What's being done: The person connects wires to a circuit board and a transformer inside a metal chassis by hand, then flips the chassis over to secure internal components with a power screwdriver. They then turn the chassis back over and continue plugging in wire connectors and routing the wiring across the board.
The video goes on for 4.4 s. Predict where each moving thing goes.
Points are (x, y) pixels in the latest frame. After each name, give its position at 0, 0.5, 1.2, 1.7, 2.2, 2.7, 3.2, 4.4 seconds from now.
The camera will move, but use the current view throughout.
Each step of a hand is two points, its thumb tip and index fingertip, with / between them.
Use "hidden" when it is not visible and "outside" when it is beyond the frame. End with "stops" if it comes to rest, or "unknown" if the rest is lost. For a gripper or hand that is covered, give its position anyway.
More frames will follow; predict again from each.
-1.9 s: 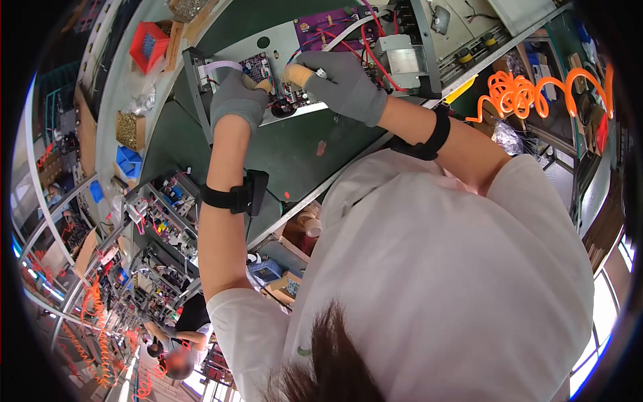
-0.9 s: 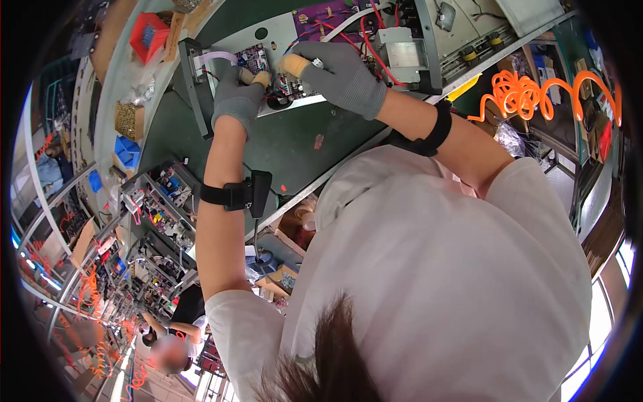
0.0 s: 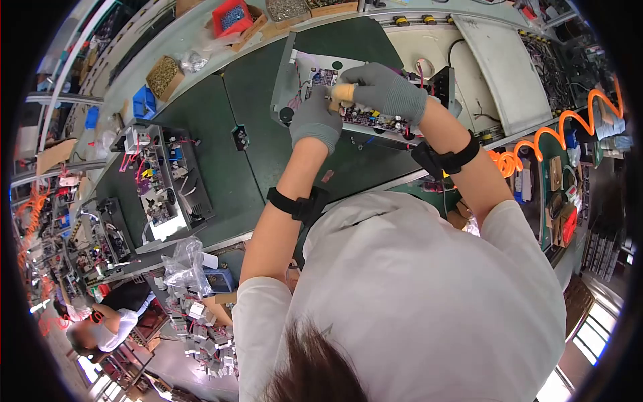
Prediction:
gray metal chassis with circuit boards: (364, 92) (359, 90) (354, 93) (351, 97) (351, 97) (351, 97) (351, 97) (359, 104)
left hand: (334, 107)/(326, 96) (338, 134)/(326, 117) (296, 173)/(295, 162) (296, 173)/(295, 162) (297, 171)/(297, 163) (295, 176)/(296, 167) (297, 167)/(297, 157) (291, 130)/(283, 121)
right hand: (340, 91)/(341, 92) (364, 61)/(360, 60) (346, 68)/(332, 67) (349, 65)/(333, 71) (340, 68)/(328, 74) (341, 67)/(331, 69) (350, 69)/(332, 70) (428, 134)/(430, 134)

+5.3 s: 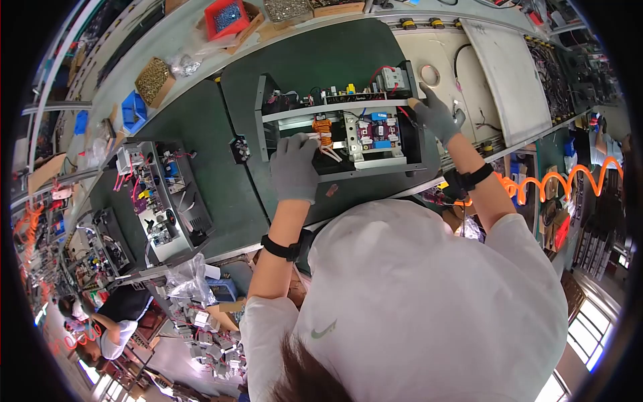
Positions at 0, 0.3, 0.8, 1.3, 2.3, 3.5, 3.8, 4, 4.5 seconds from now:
left hand: (301, 155)/(307, 138) (311, 144)/(326, 134) (318, 146)/(325, 143) (341, 125)/(334, 119) (345, 113)/(335, 113) (335, 135)/(339, 120) (342, 124)/(343, 113) (340, 124)/(344, 113) (272, 161)/(259, 150)
right hand: (411, 103)/(418, 91) (412, 133)/(422, 113) (416, 132)/(422, 119) (416, 131)/(420, 121) (413, 130)/(420, 119) (413, 131)/(420, 119) (414, 131)/(419, 119) (414, 131)/(419, 119) (412, 148)/(424, 133)

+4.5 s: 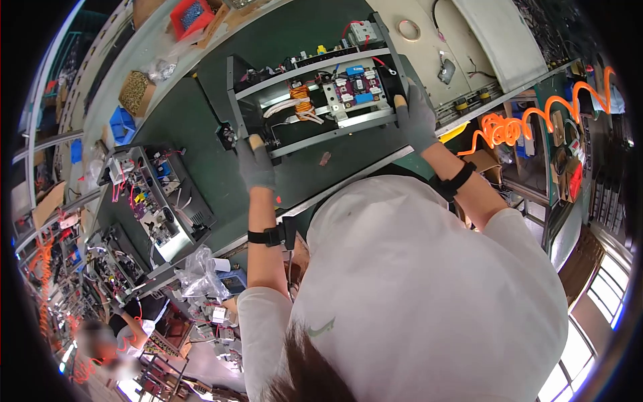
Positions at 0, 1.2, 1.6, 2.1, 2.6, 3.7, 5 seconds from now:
gray metal chassis with circuit boards: (316, 95) (427, 55) (413, 51) stops
red and gray power screwdriver: hidden (438, 153) (438, 153) (440, 152) (441, 151) (555, 60) (544, 50)
dark green work pallet: (306, 96) (396, 60) (386, 57) stops
left hand: (253, 136)/(239, 129) (305, 144)/(303, 135) (311, 140)/(310, 132) (302, 133)/(301, 129) (337, 118)/(337, 112) (437, 80)/(441, 89) (406, 51)/(402, 45)
right hand: (398, 98)/(408, 81) (492, 70)/(497, 65) (487, 73)/(491, 68) (439, 136)/(442, 131) (429, 157)/(437, 149) (551, 59)/(543, 50) (542, 48)/(540, 42)

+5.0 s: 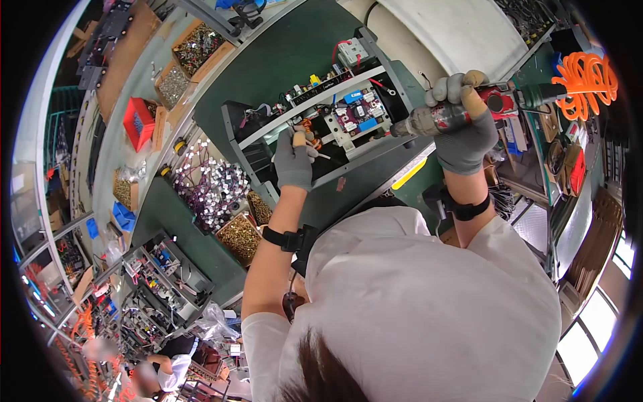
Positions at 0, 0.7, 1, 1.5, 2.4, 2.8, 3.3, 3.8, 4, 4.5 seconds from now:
red and gray power screwdriver: (464, 113) (421, 91) (393, 86) (359, 88) (315, 103) (314, 100) (306, 102) (330, 175) (327, 217) (301, 298)
left hand: (304, 139)/(301, 130) (313, 126)/(308, 122) (314, 127)/(311, 123) (320, 122)/(317, 118) (312, 125)/(310, 121) (311, 125)/(310, 120) (306, 133)/(301, 122) (246, 238)/(239, 241) (258, 240)/(247, 244) (258, 245)/(251, 239)
right hand: (471, 96)/(468, 82) (417, 74)/(415, 61) (396, 66)/(393, 53) (352, 75)/(358, 62) (308, 99)/(308, 82) (304, 95)/(307, 80) (303, 90)/(304, 72) (342, 152)/(339, 131) (337, 193)/(337, 171) (312, 271)/(314, 260)

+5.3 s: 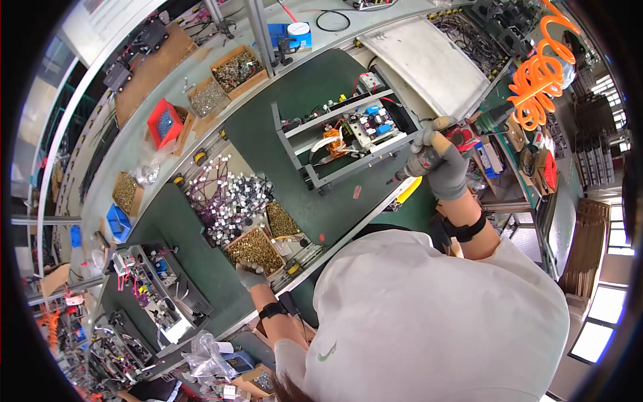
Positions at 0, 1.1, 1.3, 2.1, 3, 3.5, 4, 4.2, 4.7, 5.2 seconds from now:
red and gray power screwdriver: (442, 151) (460, 114) (463, 105) (449, 96) (413, 102) (396, 90) (385, 88) (390, 93) (405, 103) (398, 98)
left hand: (237, 260)/(245, 260) (371, 141)/(381, 147) (351, 144)/(353, 144) (343, 135)/(341, 127) (356, 150)/(361, 147) (352, 146)/(354, 141) (354, 145)/(353, 141) (351, 152)/(357, 144) (345, 151)/(347, 142) (350, 152)/(352, 144)
right hand: (435, 138)/(437, 126) (469, 106)/(462, 94) (470, 95)/(463, 86) (448, 86)/(444, 79) (410, 89)/(406, 87) (389, 79)/(384, 75) (375, 77)/(375, 74) (379, 82)/(379, 78) (402, 92)/(401, 84) (393, 86)/(392, 81)

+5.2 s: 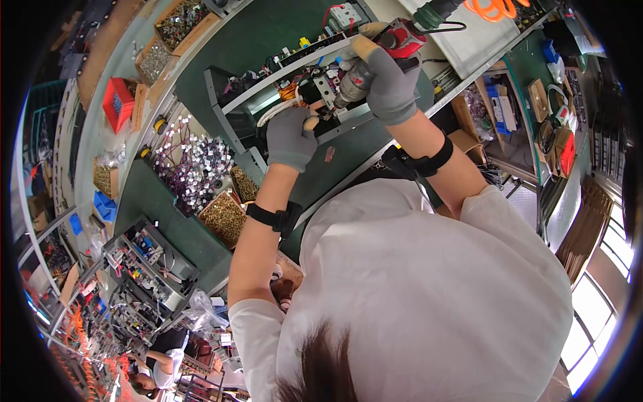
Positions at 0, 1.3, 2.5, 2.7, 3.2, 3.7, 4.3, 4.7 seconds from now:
red and gray power screwdriver: (374, 62) (436, 80) (445, 62) (438, 61) (416, 63) (379, 65) (348, 80) (354, 84)
left hand: (308, 125)/(311, 115) (319, 133)/(312, 123) (297, 127)/(308, 120) (310, 112)/(312, 104) (315, 110)/(314, 102) (321, 109)/(315, 106) (315, 112)/(316, 107) (315, 112)/(318, 106)
right hand: (365, 42)/(366, 31) (453, 54)/(439, 44) (452, 43)/(447, 34) (443, 42)/(434, 33) (412, 43)/(412, 35) (366, 53)/(371, 42) (324, 90)/(328, 71) (326, 88)/(330, 70)

